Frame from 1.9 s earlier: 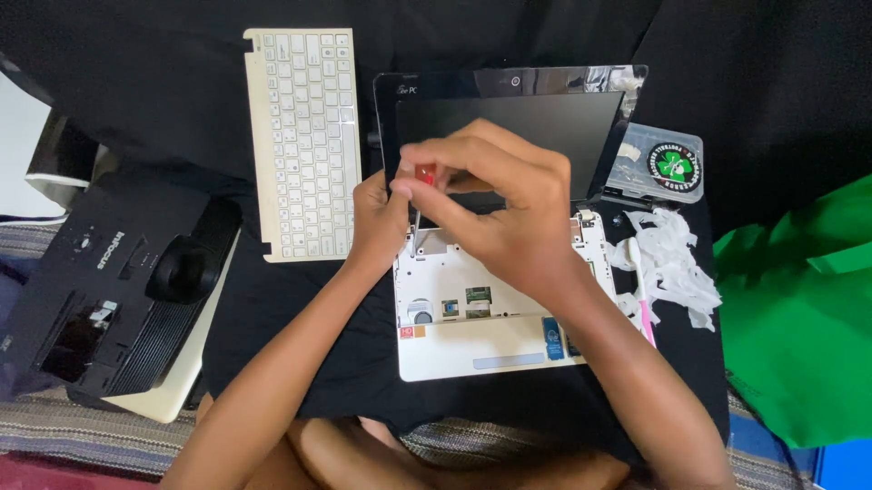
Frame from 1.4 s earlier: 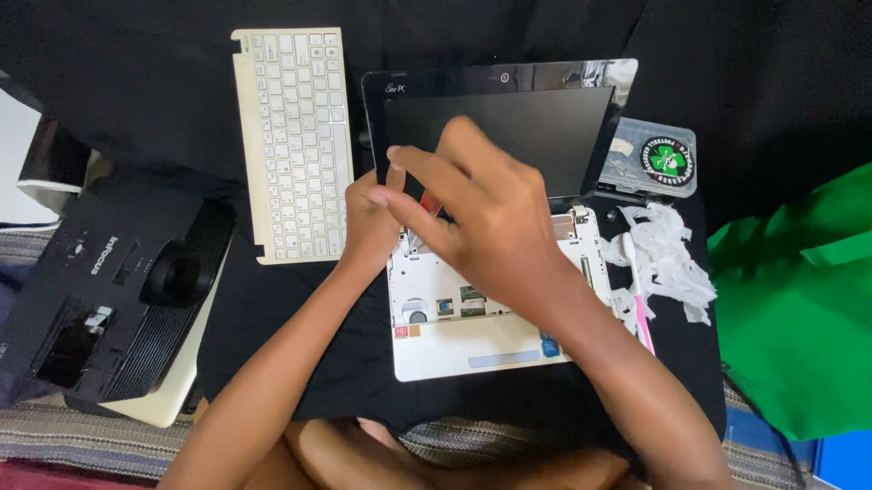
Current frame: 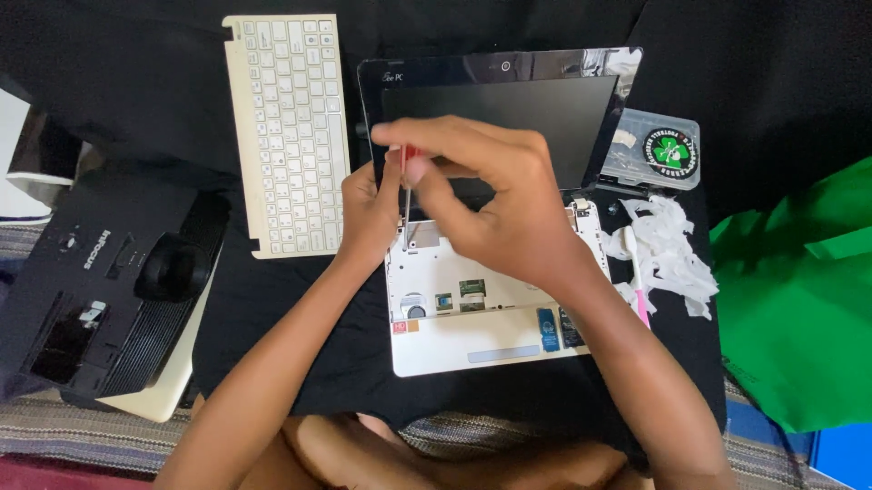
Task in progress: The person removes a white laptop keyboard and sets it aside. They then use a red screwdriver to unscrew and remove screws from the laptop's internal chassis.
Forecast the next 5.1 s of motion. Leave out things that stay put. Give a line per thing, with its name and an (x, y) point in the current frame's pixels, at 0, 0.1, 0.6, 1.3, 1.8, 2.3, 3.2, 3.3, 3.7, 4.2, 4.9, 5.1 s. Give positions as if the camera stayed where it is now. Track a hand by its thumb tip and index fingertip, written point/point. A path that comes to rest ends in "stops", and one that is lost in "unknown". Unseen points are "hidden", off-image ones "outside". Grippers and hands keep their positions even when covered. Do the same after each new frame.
red-handled screwdriver: (409, 177) (408, 177) (414, 174) (430, 154) (496, 140) (417, 237) (653, 192) (653, 199) (651, 204) (720, 172) (469, 191) (437, 194)
left hand: (396, 153)/(390, 198) (368, 183)/(398, 184) (395, 154)/(398, 196) (396, 150)/(374, 198) (397, 152)/(377, 202) (391, 150)/(394, 199) (390, 147)/(390, 202) (392, 146)/(391, 201) (394, 144)/(387, 201) (397, 147)/(378, 199) (396, 148)/(370, 196) (395, 148)/(369, 197)
right hand: (410, 158)/(377, 133) (372, 192)/(373, 144) (392, 159)/(383, 110) (429, 136)/(414, 74) (483, 97)/(459, 55) (414, 253)/(408, 234) (633, 202)/(626, 198) (634, 208)/(624, 202) (631, 215)/(620, 205) (697, 176)/(689, 161) (472, 170)/(480, 178) (436, 175)/(448, 182)

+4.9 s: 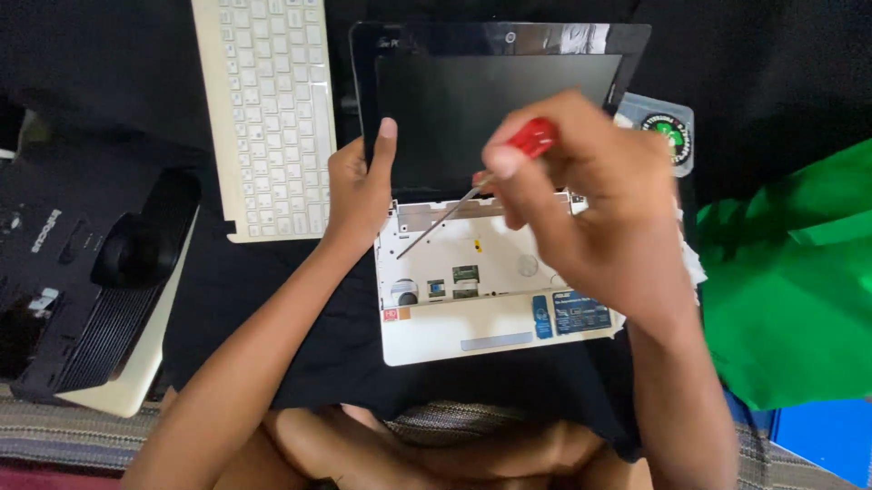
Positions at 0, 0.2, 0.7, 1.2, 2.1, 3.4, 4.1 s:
red-handled screwdriver: (490, 174) (451, 177) (418, 195) (323, 247) hidden (444, 164) (406, 182)
left hand: (392, 127)/(362, 178) (391, 125)/(361, 178) (391, 128)/(370, 178) (388, 124)/(386, 184) (390, 121)/(365, 174) stops
right hand: (496, 151)/(502, 161) (451, 156)/(462, 164) (408, 199)/(384, 127) (350, 248)/(380, 227) (431, 478)/(466, 454) (430, 144)/(442, 167) (388, 182)/(402, 195)

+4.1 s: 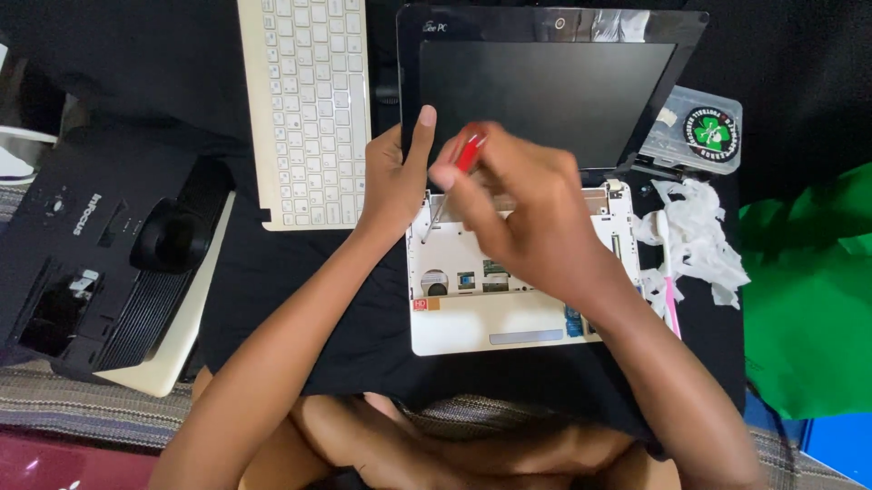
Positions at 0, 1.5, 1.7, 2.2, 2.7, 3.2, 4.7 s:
red-handled screwdriver: (456, 170) (452, 199) (445, 185) (469, 206) (455, 182) (475, 185) (470, 182)
left hand: (430, 114)/(400, 166) (433, 114)/(415, 155) (431, 116)/(399, 172) (427, 117)/(397, 166) (434, 131)/(429, 156) (427, 121)/(417, 168) (432, 121)/(433, 163)
right hand: (440, 170)/(450, 184) (413, 202)/(416, 147) (427, 190)/(452, 172) (456, 196)/(435, 169) (433, 171)/(432, 96) (479, 168)/(459, 156) (472, 169)/(440, 131)

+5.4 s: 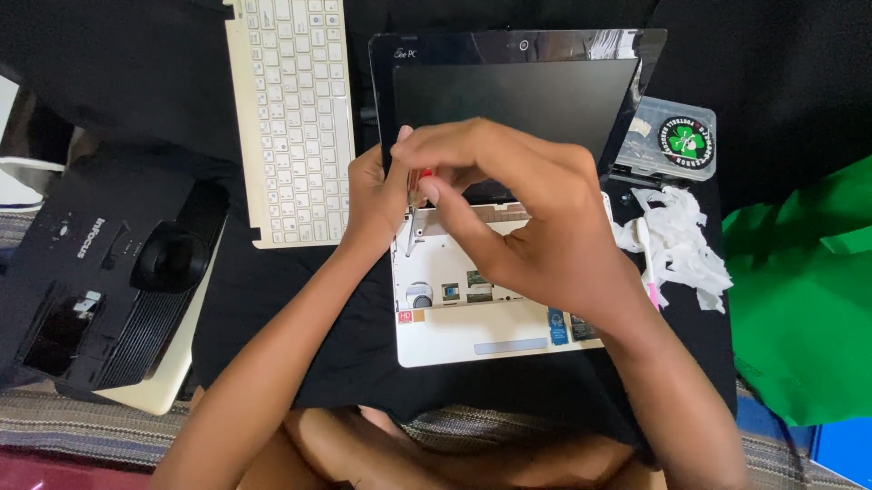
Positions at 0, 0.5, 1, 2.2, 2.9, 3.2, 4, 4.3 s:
red-handled screwdriver: (418, 195) (410, 204) (424, 206) (414, 196) (416, 205) (419, 192) (435, 179) (441, 173)
right hand: (425, 178)/(403, 160) (400, 190)/(405, 181) (405, 190)/(437, 190) (398, 182)/(411, 177) (384, 214)/(387, 186) (402, 182)/(397, 164) (430, 155)/(416, 111) (463, 141)/(456, 126)

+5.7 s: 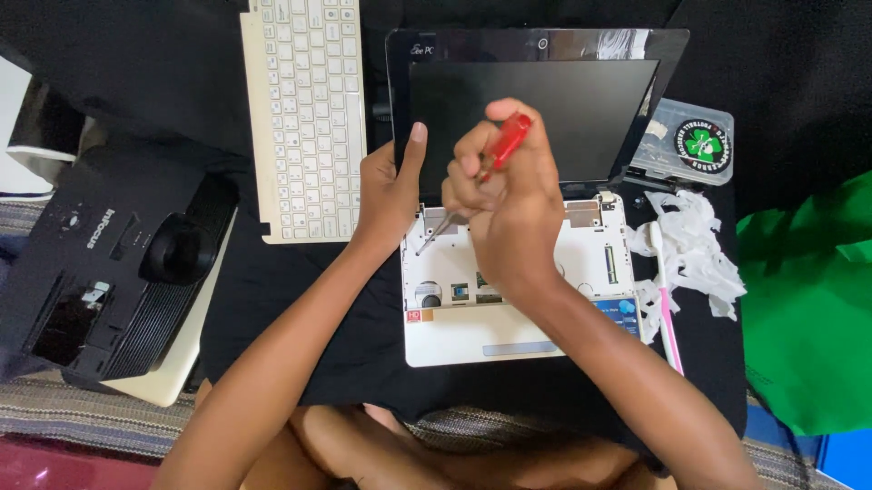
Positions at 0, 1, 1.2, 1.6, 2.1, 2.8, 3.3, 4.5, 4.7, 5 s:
red-handled screwdriver: (481, 177) (670, 114) (676, 116) (675, 118) (636, 168) (544, 274) (532, 286) (684, 213) stops
left hand: (423, 131)/(390, 181) (418, 133)/(390, 184) (419, 134)/(391, 186) (418, 135)/(392, 186) (421, 133)/(394, 187) (412, 130)/(411, 182) stops
right hand: (499, 141)/(488, 116) (795, 3)/(721, 61) outside/(717, 52) (634, 42)/(626, 54) (551, 192)/(559, 183) (507, 306)/(485, 272) (498, 314)/(482, 281) (658, 214)/(650, 191) (658, 218)/(649, 196) (659, 220)/(646, 200)

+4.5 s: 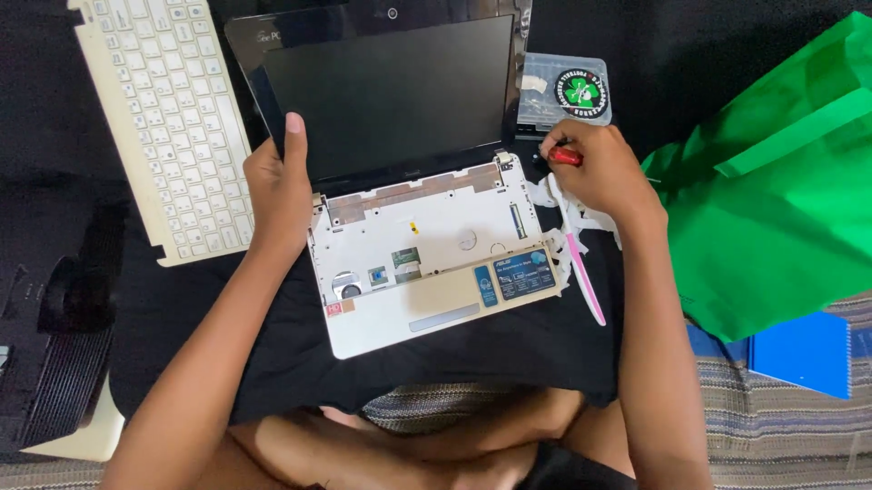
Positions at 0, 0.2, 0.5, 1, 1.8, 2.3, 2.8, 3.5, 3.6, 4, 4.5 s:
red-handled screwdriver: (575, 159) (573, 159) (574, 160) (599, 125) (468, 215) (456, 211) (458, 192) (591, 198) (586, 205) (547, 222) (547, 222)
left hand: (292, 120)/(307, 175) (292, 119)/(306, 173) (292, 120)/(304, 174) (291, 118)/(301, 175) (282, 117)/(299, 176) (282, 110)/(277, 89) (277, 119)/(305, 103) (276, 119)/(276, 177) (274, 119)/(275, 177) stops
right hand: (556, 165)/(546, 144) (558, 169)/(546, 149) (558, 171)/(544, 153) (587, 130)/(582, 116) (406, 249)/(406, 200) (379, 244)/(398, 184) (375, 223)/(416, 180) (577, 147)/(574, 144) (568, 166)/(576, 147) (394, 368)/(406, 292) (384, 352)/(406, 282)

